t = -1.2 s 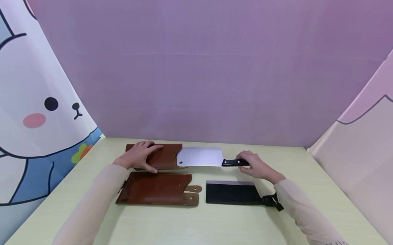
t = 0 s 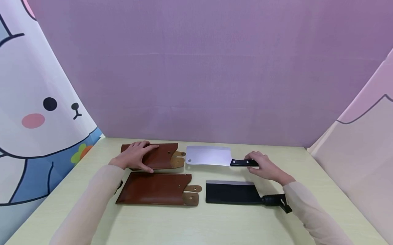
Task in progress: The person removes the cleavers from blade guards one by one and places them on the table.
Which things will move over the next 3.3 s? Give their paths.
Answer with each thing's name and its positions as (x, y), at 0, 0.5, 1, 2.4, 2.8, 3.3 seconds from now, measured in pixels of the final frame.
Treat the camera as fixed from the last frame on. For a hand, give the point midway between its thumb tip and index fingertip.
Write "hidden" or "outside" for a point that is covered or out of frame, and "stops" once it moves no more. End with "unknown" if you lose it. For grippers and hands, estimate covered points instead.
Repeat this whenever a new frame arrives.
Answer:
silver cleaver with black handle: (218, 157) (223, 158) (229, 160) (236, 162) stops
brown leather blade guard: (152, 156) (152, 156) (156, 156) (163, 157) stops
left hand: (154, 159) (154, 158) (158, 159) (165, 159) stops
right hand: (245, 165) (251, 166) (256, 168) (263, 171) stops

